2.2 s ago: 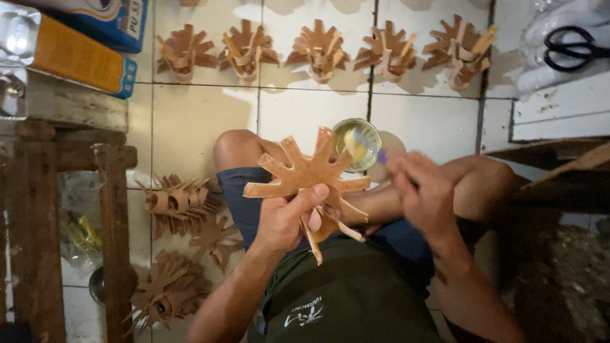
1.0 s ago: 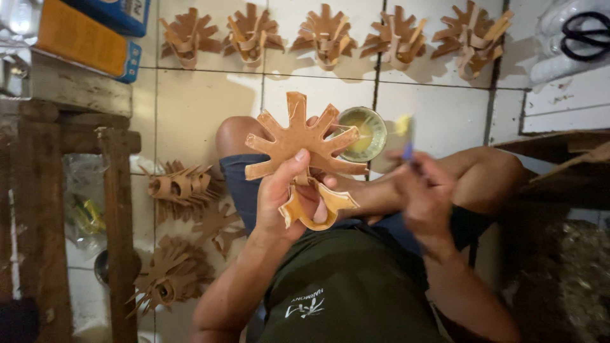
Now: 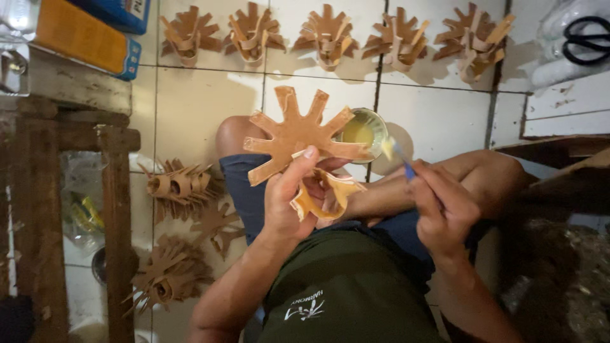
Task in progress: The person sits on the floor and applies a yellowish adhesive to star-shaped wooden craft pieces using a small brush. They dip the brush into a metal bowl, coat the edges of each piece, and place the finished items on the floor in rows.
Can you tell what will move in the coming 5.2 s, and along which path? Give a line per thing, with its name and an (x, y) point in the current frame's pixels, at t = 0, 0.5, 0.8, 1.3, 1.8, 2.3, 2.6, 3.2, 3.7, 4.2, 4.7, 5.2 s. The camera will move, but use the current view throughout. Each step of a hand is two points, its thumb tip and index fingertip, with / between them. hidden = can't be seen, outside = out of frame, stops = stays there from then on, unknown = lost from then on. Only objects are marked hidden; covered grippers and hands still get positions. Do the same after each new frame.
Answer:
blue toothbrush with glue-coated head: (407, 169) (367, 136) (399, 141) (406, 160) (400, 146) (350, 202) (482, 129) (522, 133) (516, 136) (502, 142) (514, 134) (430, 142)
tan star-shaped piece with strap loop: (305, 152) (290, 169) (252, 148) (295, 126) (297, 135) (321, 135) (414, 88) (474, 123) (448, 125) (434, 133) (435, 126) (409, 66)
left hand: (307, 153)/(325, 142) (303, 168)/(310, 172) (275, 162)/(271, 134) (333, 142)/(321, 114) (333, 155)/(332, 135) (336, 140)/(351, 133) (342, 168)/(339, 129) (253, 128)/(255, 114) (350, 158)/(343, 125) (357, 152)/(346, 112) (250, 128)/(232, 92) (258, 111)/(226, 82)
right hand: (418, 176)/(414, 159) (368, 138)/(369, 137) (413, 171)/(419, 166) (416, 176)/(416, 160) (411, 158)/(408, 161) (356, 197)/(351, 173) (457, 140)/(444, 147) (502, 167)/(488, 183) (506, 167)/(481, 180) (486, 169)/(461, 179) (495, 164)/(475, 175) (418, 142)/(422, 127)

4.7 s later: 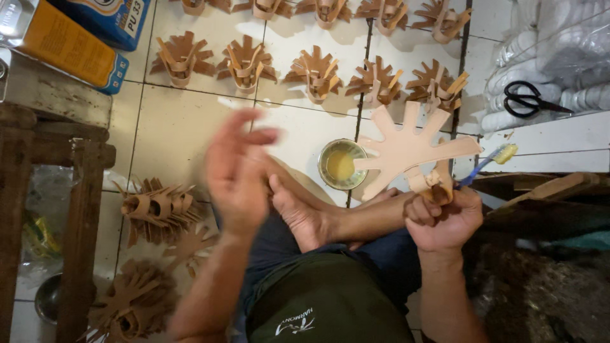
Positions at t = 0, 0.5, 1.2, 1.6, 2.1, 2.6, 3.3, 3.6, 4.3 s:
blue toothbrush with glue-coated head: (478, 169) (412, 173) (366, 166) (403, 148) (348, 159) (397, 147) (411, 58) (392, 65) (419, 180)
tan star-shaped piece with strap loop: (416, 159) (404, 109) (367, 100) (362, 119) (321, 122) (376, 116) (390, 64) (382, 74) (380, 79)
left hand: (257, 151)/(244, 117) (250, 135)/(223, 105) (251, 132)/(229, 103) (251, 127)/(233, 105) (250, 126)/(234, 108) (249, 129)/(233, 114) (247, 129)/(234, 117) (247, 128)/(233, 118) (345, 143)/(351, 133)
right hand: (464, 194)/(448, 203) (401, 172)/(405, 159) (367, 159)/(370, 146) (382, 147)/(381, 143) (339, 156)/(343, 144) (383, 143)/(383, 144) (399, 52)/(405, 55) (383, 62)/(391, 68) (413, 173)/(412, 167)

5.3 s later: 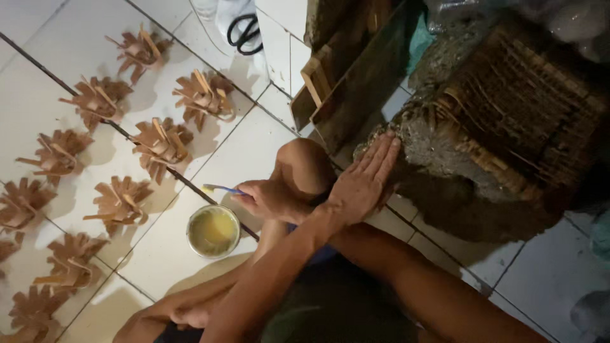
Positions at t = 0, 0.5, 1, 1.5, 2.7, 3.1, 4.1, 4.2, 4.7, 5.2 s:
blue toothbrush with glue-coated head: (232, 191) (233, 193) (241, 185) (248, 178) (232, 193) (217, 192) (172, 312) (185, 289) (158, 282) outside
left hand: (395, 183)/(392, 140) (388, 168)/(393, 149) (412, 181)/(396, 125) (393, 186)/(392, 156) outside/(150, 342) outside outside outside (204, 340)/(197, 326) outside
right hand: (221, 192)/(227, 189) (220, 193)/(222, 187) (228, 189)/(235, 186) (234, 184)/(240, 178) (206, 197)/(210, 189) (201, 203)/(204, 195) (169, 332)/(167, 325) (185, 305)/(187, 302) (153, 294)/(146, 298) outside

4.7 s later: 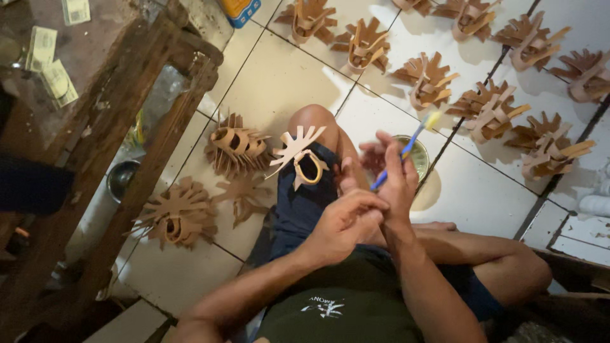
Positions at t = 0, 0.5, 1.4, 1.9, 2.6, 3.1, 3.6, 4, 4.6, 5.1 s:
blue toothbrush with glue-coated head: (405, 152) (381, 123) (384, 116) (378, 133) (437, 135) (460, 204) (457, 195) (438, 203) (430, 198) (437, 189)
tan star-shaped piece with strap loop: (301, 155) (301, 155) (301, 155) (301, 155) (302, 154) (307, 153) (344, 200) (373, 234) (383, 229) (368, 205)
left hand: (378, 216)/(385, 205) (356, 229)/(356, 190) (361, 223)/(358, 173) (367, 218)/(368, 174) (312, 172)/(313, 170) (306, 166)/(316, 155) (345, 181)/(351, 164) (386, 207)/(393, 199) (392, 199)/(403, 193) (385, 168)/(388, 167)
right hand: (394, 150)/(380, 139) (356, 128)/(344, 112) (363, 119)/(353, 98) (363, 124)/(358, 99) (417, 134)/(408, 126) (443, 198)/(434, 194) (433, 197)/(429, 186) (422, 195)/(417, 190) (405, 191)/(409, 196) (431, 207)/(427, 178)

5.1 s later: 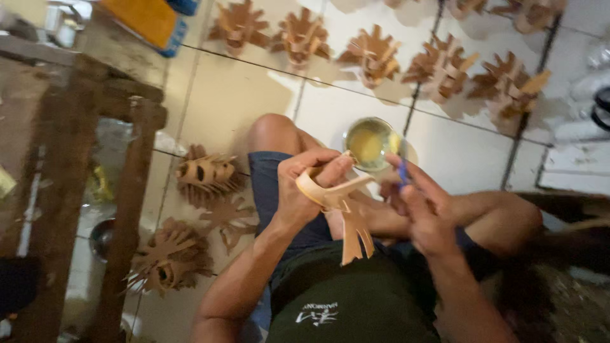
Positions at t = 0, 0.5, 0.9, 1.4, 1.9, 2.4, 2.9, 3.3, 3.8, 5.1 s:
blue toothbrush with glue-coated head: (402, 169) (395, 147) (382, 146) (497, 174) (424, 180) (437, 155) (434, 179) (422, 184) (421, 185) (430, 195)
tan star-shaped piece with strap loop: (340, 203) (329, 204) (292, 194) (335, 202) (353, 216) (361, 220) (382, 218) (374, 229) (373, 234) (366, 212)
left hand: (344, 164)/(347, 162) (316, 172)/(320, 160) (270, 176)/(279, 166) (337, 169)/(340, 162) (362, 179)/(368, 162) (365, 197)/(370, 177) (374, 223)/(389, 204) (366, 220)/(386, 213) (362, 231)/(382, 220) (359, 206)/(374, 197)
right hand: (401, 188)/(391, 160) (400, 158)/(398, 144) (384, 151)/(384, 149) (500, 190)/(498, 184) (430, 189)/(431, 173) (436, 171)/(434, 155) (438, 192)/(427, 178) (436, 198)/(433, 179) (437, 194)/(431, 180) (445, 207)/(444, 189)

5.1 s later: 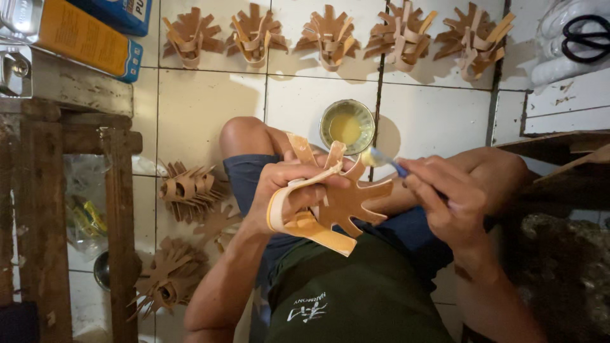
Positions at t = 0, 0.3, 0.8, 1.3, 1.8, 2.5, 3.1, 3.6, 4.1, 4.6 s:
blue toothbrush with glue-coated head: (396, 168) (397, 156) (425, 140) (354, 127) (451, 129) (394, 169) (427, 154) (396, 162) (434, 153) (399, 162)
tan star-shaped piece with strap loop: (327, 198) (328, 200) (356, 174) (279, 181) (283, 182) (320, 195) (311, 180) (320, 180) (313, 173) (320, 173)
left hand: (323, 194)/(339, 181) (325, 199)/(342, 188) (288, 173)/(305, 151) (286, 190)/(291, 174) (293, 180)/(296, 167) (333, 199)/(339, 165) (325, 176)/(325, 145) (332, 179)/(327, 146) (315, 171)/(321, 146) (322, 168)/(324, 143)
right hand: (414, 177)/(408, 160) (419, 169)/(415, 154) (398, 155)/(401, 152) (353, 130)/(352, 121) (451, 134)/(451, 122) (411, 169)/(402, 154) (437, 163)/(431, 149) (416, 176)/(406, 160) (438, 165)/(434, 149) (415, 172)/(410, 158)

